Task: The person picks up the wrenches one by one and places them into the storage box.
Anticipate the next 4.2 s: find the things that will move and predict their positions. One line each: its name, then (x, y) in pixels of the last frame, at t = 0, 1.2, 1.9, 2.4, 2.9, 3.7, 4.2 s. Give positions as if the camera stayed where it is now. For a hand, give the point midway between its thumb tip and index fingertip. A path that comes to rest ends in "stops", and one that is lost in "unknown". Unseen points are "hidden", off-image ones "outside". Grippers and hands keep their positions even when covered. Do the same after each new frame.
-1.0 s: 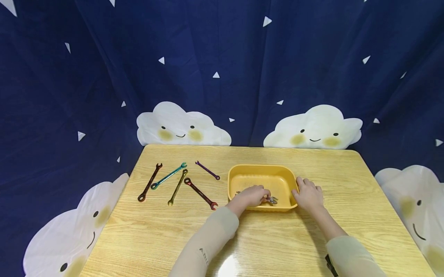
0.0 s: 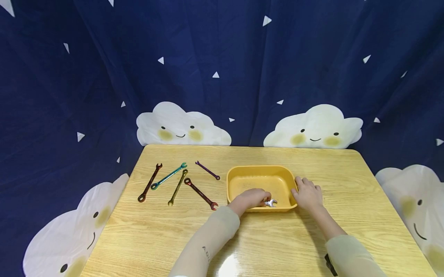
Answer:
left hand: (269, 204) (269, 206) (268, 198) (263, 192) (254, 191) (238, 190) (229, 190)

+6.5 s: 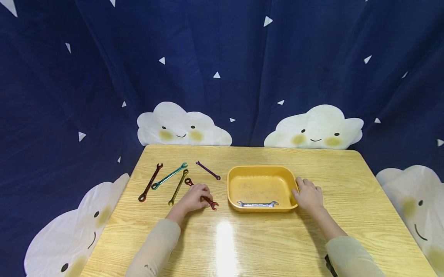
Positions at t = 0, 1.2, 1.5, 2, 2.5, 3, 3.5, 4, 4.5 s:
left hand: (213, 203) (213, 203) (213, 203) (215, 201) (216, 200) (217, 197) (217, 194) (217, 191) (217, 187)

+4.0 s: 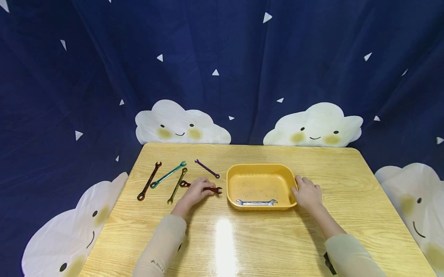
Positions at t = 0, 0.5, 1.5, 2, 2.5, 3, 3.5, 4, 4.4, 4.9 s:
large red combination wrench: (201, 187) (201, 185) (201, 182) (204, 181) (209, 180) (213, 179) (220, 179) (227, 179) (232, 178) (238, 177)
left hand: (216, 190) (216, 185) (216, 179) (219, 177) (224, 175) (229, 173) (237, 175) (244, 175) (249, 174) (257, 173)

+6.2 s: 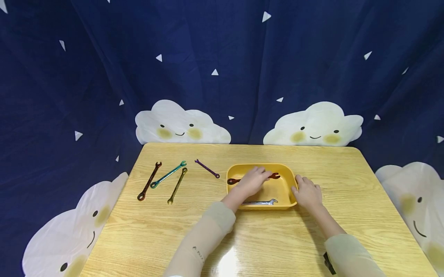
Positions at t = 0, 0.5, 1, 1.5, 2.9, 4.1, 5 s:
large red combination wrench: (253, 178) (254, 185) (254, 190) (254, 193) stops
left hand: (272, 177) (273, 184) (272, 188) (272, 193) (270, 195) (268, 194) (259, 185)

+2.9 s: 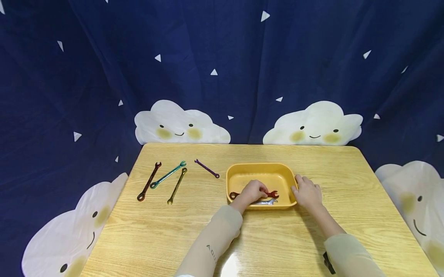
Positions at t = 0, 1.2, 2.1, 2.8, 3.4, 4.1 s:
left hand: (270, 195) (268, 194) (259, 184) (244, 178) (228, 172) (215, 170)

